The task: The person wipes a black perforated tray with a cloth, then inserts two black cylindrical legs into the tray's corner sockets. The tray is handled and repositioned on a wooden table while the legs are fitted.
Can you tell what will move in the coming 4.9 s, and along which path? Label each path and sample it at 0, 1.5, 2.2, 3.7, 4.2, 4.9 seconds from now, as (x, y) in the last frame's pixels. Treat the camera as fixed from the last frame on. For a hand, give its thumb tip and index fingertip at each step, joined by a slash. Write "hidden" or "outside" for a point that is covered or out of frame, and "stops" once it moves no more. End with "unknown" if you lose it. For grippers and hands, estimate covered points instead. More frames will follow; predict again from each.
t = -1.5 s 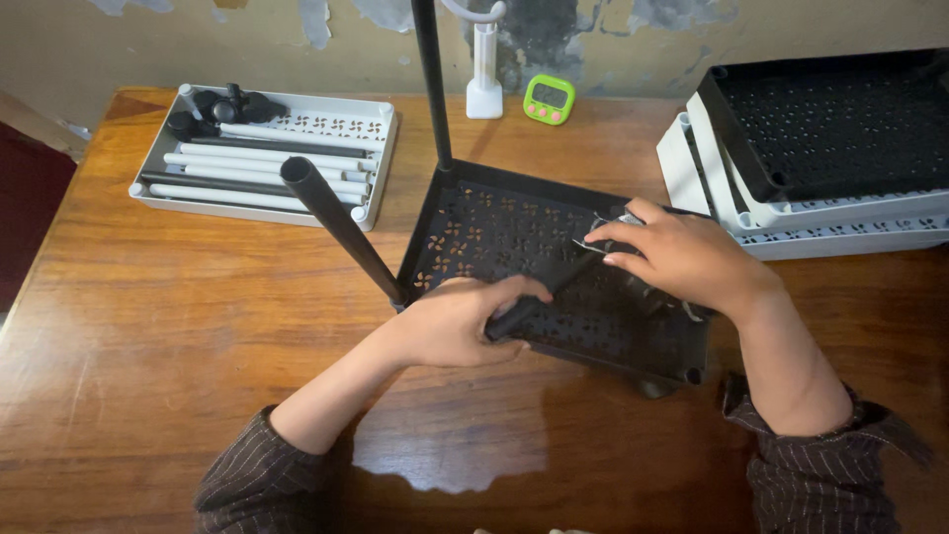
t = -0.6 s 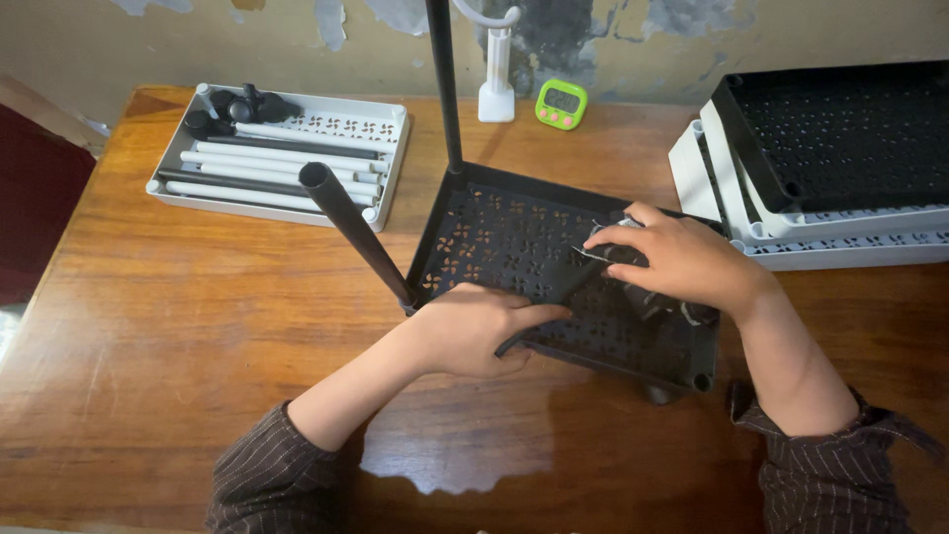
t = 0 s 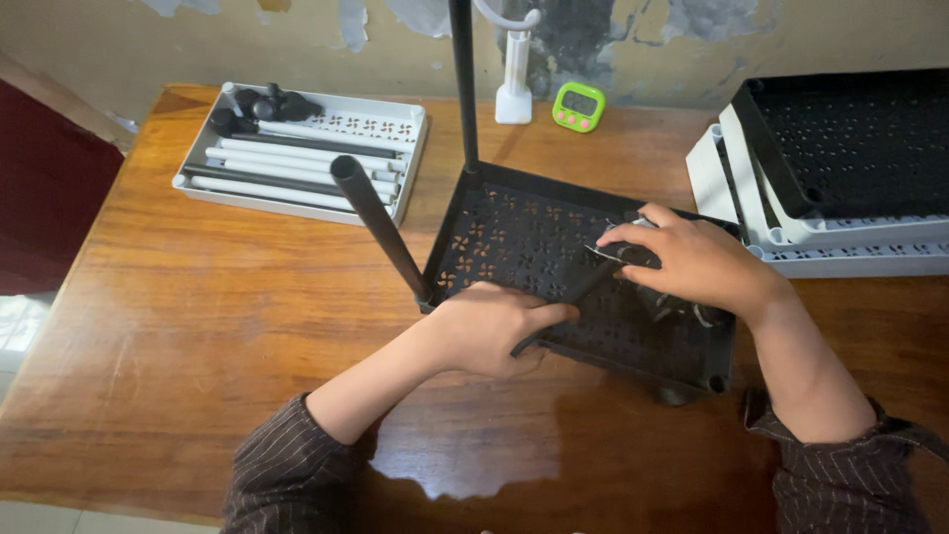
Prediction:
dark patterned cloth: (644, 267) (581, 295) (648, 246) (661, 255) (597, 277) (582, 291)
left hand: (535, 359)/(570, 312) (532, 359)/(554, 321) stops
right hand: (620, 278)/(604, 242) (590, 329)/(545, 289) (633, 259)/(622, 225) (651, 260)/(644, 223) (591, 309)/(568, 274) (579, 337)/(546, 289)

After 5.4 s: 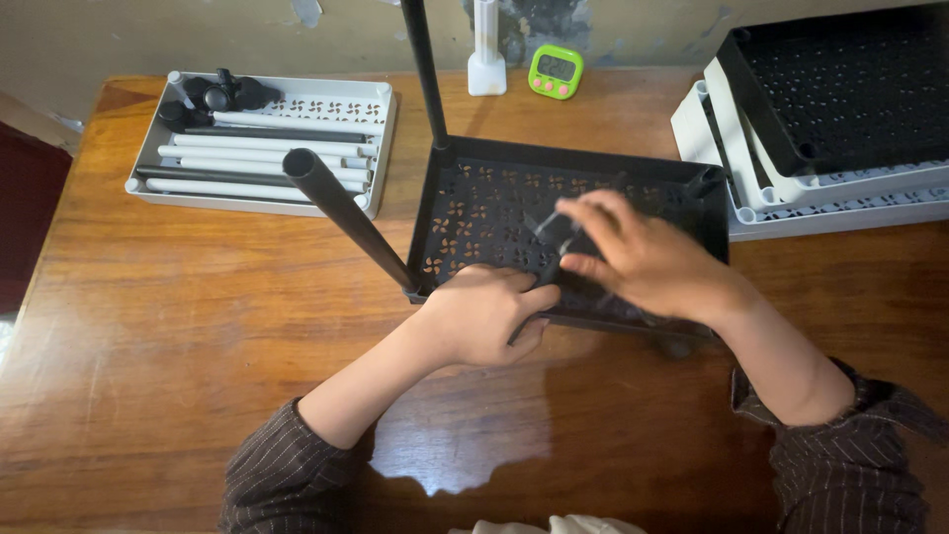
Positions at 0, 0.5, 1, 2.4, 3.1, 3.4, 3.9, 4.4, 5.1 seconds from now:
dark patterned cloth: (575, 237) (591, 228) (589, 235) (581, 245) (572, 250) (597, 228) (618, 217) (577, 266) (611, 229)
left hand: (539, 326)/(539, 306) (540, 326)/(538, 308) (542, 326)/(544, 302) (541, 322)/(539, 304) (543, 324)/(542, 307) (546, 324)/(543, 308) (547, 322)/(544, 311) (547, 324)/(552, 313) (560, 361)/(564, 314)
right hand: (577, 262)/(572, 211) (595, 245)/(575, 202) (583, 248)/(550, 232) (596, 258)/(565, 230) (586, 274)/(558, 241) (601, 250)/(576, 221) (620, 246)/(592, 209) (576, 299)/(547, 269) (614, 243)/(593, 217)

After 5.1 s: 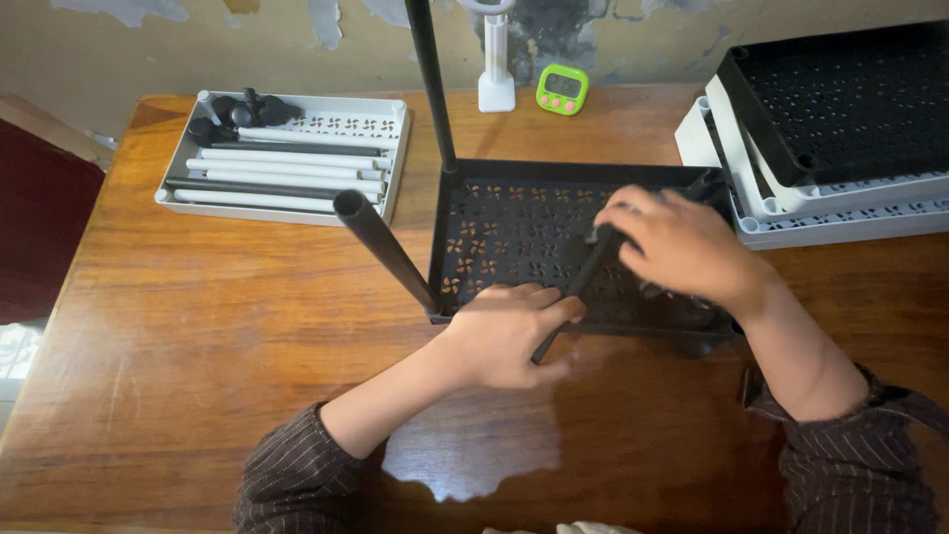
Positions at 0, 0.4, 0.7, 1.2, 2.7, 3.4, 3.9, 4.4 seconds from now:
dark patterned cloth: (620, 234) (576, 272) (611, 229) (600, 234) (595, 242) (583, 257) (610, 232) (611, 228)
left hand: (569, 362)/(573, 317) (573, 364)/(568, 307) (549, 357)/(571, 299) (579, 361)/(579, 292) (583, 372)/(574, 307) (580, 382)/(560, 291) (571, 378)/(567, 296) unknown
right hand: (622, 248)/(602, 222) (591, 294)/(563, 258) (624, 243)/(600, 212) (609, 253)/(584, 220) (606, 267)/(582, 242) (589, 301)/(563, 262) (615, 243)/(593, 211) (615, 239)/(596, 214)

